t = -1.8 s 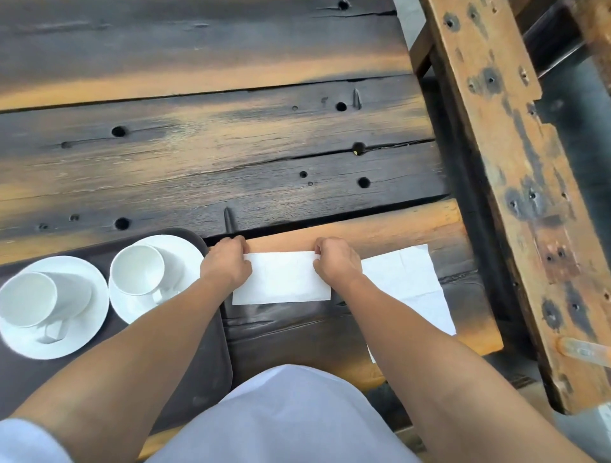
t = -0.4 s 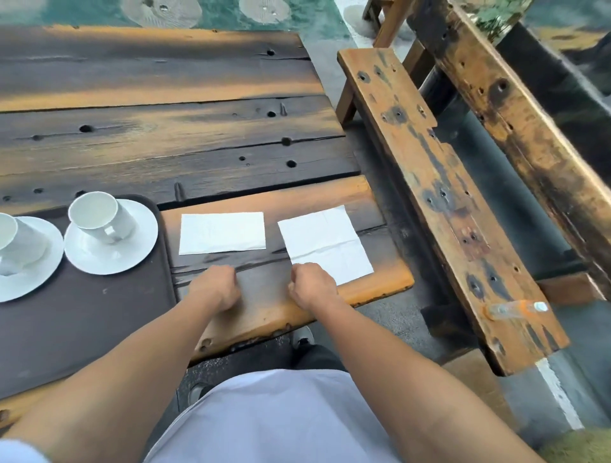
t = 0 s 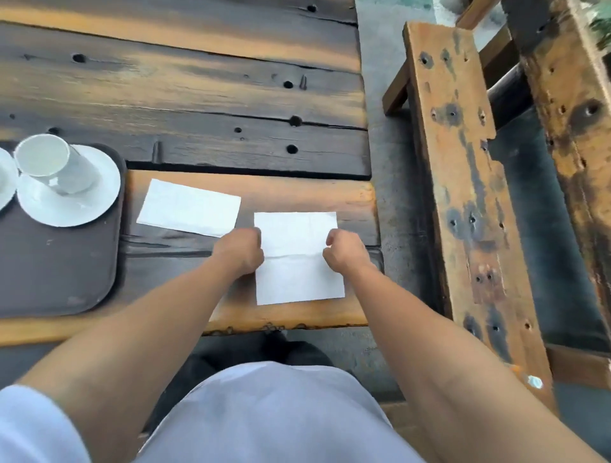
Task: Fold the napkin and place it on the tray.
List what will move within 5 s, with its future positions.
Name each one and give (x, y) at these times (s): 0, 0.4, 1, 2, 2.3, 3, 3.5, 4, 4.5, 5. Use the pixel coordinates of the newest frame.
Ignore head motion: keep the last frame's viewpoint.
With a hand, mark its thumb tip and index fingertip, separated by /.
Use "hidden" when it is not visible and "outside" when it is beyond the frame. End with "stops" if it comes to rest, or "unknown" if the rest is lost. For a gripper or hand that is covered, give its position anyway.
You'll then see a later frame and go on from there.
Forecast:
white paper napkin: (298, 257) (296, 257) (294, 256) (300, 244) (298, 204) (289, 241) (289, 244) (287, 247) (286, 247) (286, 252)
left hand: (252, 246)/(253, 246) (259, 220)/(259, 209) (254, 222)/(256, 220) (257, 227)/(263, 227) (253, 171)/(257, 170) (244, 250)/(246, 250) (247, 238)/(245, 236) (245, 246)/(242, 249) (255, 264)/(235, 259) (258, 271)/(240, 278)
right hand: (335, 249)/(330, 244) (337, 226)/(323, 211) (339, 225)/(328, 223) (348, 230)/(342, 229) (355, 187)/(351, 186) (336, 252)/(332, 252) (334, 238)/(333, 239) (337, 239)/(333, 241) (327, 255)/(334, 248) (329, 263)/(328, 259)

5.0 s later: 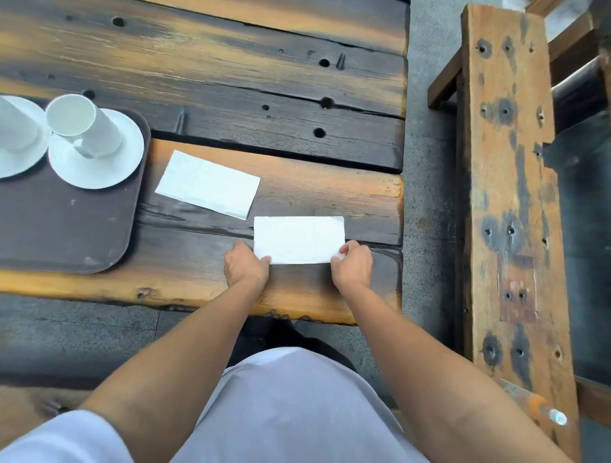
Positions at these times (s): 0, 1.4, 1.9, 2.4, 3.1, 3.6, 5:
white paper napkin: (299, 240) (214, 172) (193, 173) (195, 177) (200, 185) (195, 187) (180, 195)
left hand: (268, 256)/(249, 260) (177, 182)/(175, 174) (155, 178)/(152, 184) (157, 186)/(155, 188) (164, 192)/(161, 192) (151, 194)/(150, 189) (164, 225)/(193, 208)
right hand: (342, 257)/(342, 253) (259, 214)/(263, 210) (241, 209)/(242, 208) (241, 213)/(245, 212) (252, 226)/(253, 216) (252, 226)/(253, 217) (217, 211)/(214, 225)

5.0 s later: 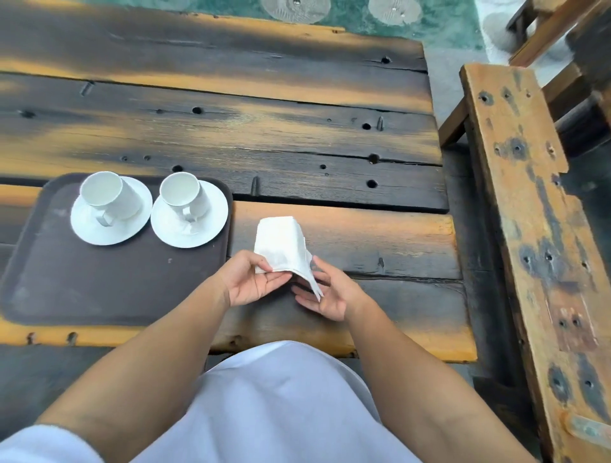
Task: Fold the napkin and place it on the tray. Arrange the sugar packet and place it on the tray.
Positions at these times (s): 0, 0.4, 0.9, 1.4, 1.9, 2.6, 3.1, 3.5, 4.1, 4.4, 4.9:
white paper napkin: (284, 248) (276, 268) (199, 288) (151, 295) (145, 281) (148, 283) (139, 295) stops
left hand: (270, 275)/(287, 259) (234, 309)/(254, 280) (157, 299)/(163, 295) (96, 306)/(106, 304) (87, 284)/(90, 287) (76, 292)/(80, 293) outside/(2, 295) outside outside outside outside
right hand: (307, 260)/(299, 272) (305, 284)/(302, 274) (223, 302)/(223, 297) (165, 308)/(177, 299) (167, 292)/(174, 286) (184, 294)/(181, 293) (101, 279)/(93, 284) (6, 267)/(1, 275) outside outside outside

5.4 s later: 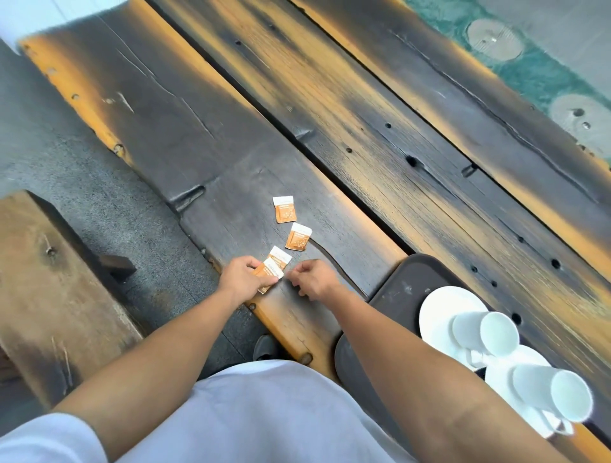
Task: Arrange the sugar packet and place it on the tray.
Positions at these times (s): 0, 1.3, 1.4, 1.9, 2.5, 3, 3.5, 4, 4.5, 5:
orange and white sugar packet: (267, 274) (238, 290) (235, 288) (234, 285) (240, 303) (256, 308) hidden hidden hidden hidden
orange and white sugar packet: (279, 258) (276, 264) (274, 265) (277, 279) (295, 295) (299, 311) (270, 324) (262, 324) (262, 304) (262, 288)
left hand: (278, 282)/(266, 274) (232, 250)/(258, 283) (230, 249)/(254, 281) (226, 247)/(251, 275) (235, 267)/(262, 295) (259, 273)/(280, 305) (277, 286)/(294, 333) (259, 284)/(277, 333) (261, 264)/(277, 306) (260, 249)/(280, 285)
right hand: (285, 272)/(289, 279) (276, 262)/(284, 251) (271, 261)/(281, 249) (291, 266)/(284, 264) (306, 287)/(298, 284) (310, 305)/(302, 300) (279, 321)/(271, 318) (266, 312)/(262, 311) (276, 282)/(276, 285) (298, 241)/(303, 231)

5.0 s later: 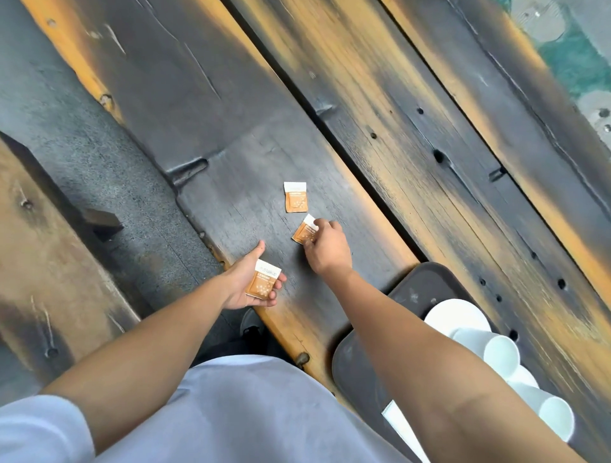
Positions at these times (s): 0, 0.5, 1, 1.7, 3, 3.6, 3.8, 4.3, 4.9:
orange and white sugar packet: (263, 280) (265, 273) (258, 288) (256, 316) hidden hidden hidden hidden hidden
orange and white sugar packet: (305, 230) (304, 234) (300, 261) (307, 311) (286, 330) (282, 297) (278, 282) (274, 263) (264, 271)
orange and white sugar packet: (296, 197) (296, 197) (296, 197) (296, 197) (296, 197) (296, 197) (296, 197) (294, 197) (298, 217)
left hand: (266, 241)/(284, 283) (268, 235)/(287, 274) (260, 246)/(282, 288) (255, 277)/(278, 312) (297, 291)/(307, 340) (289, 256)/(296, 301) (285, 242)/(296, 286) (272, 223)/(292, 259) (259, 231)/(283, 265)
right hand: (308, 237)/(314, 225) (308, 236)/(312, 221) (312, 257)/(309, 266) (316, 309)/(318, 315) (300, 324)/(299, 328) (294, 286)/(297, 286) (300, 261)/(299, 264) (303, 201)/(302, 198) (310, 222)/(303, 207)

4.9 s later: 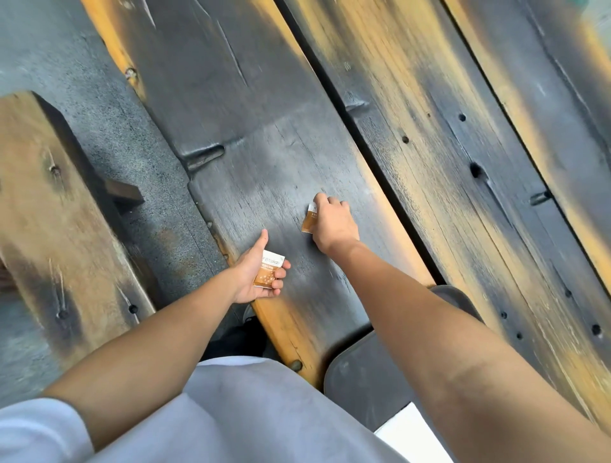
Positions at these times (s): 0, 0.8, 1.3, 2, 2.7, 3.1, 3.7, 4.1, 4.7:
orange and white sugar packet: (268, 270) (246, 317) (260, 335) hidden hidden hidden hidden hidden hidden
orange and white sugar packet: (310, 219) (294, 330) (281, 362) (279, 367) (317, 368) (357, 368) (407, 367) (422, 337) (431, 329)
left hand: (268, 229)/(287, 268) (252, 274)/(267, 316) (274, 296)/(283, 338) (297, 320)/(298, 377) (323, 376)/(324, 370) (345, 373)/(355, 366) (402, 349)/(402, 355) (408, 321)/(405, 334) (415, 314)/(412, 317)
right hand: (323, 225)/(317, 208) (303, 323)/(294, 324) (292, 356)/(284, 355) (282, 359)/(294, 333) (315, 365)/(325, 354) (354, 367)/(367, 371) (402, 361)/(419, 383) (427, 335)/(420, 345) (429, 340)/(431, 340)

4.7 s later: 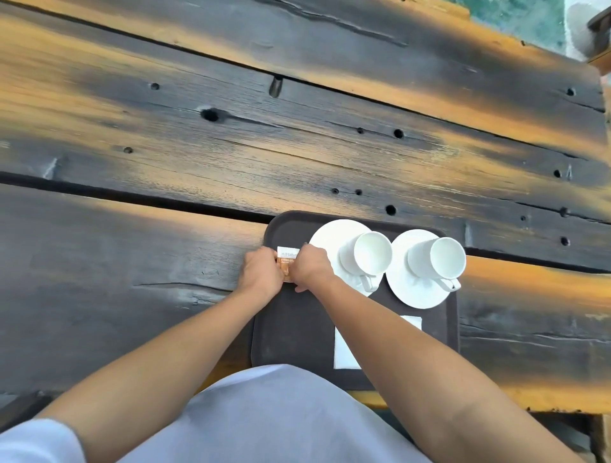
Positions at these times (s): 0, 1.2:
orange and white sugar packet: (286, 263) (291, 276)
left hand: (273, 263)/(277, 265) (339, 342)/(339, 349)
right hand: (298, 269)/(298, 268) (379, 339)/(372, 343)

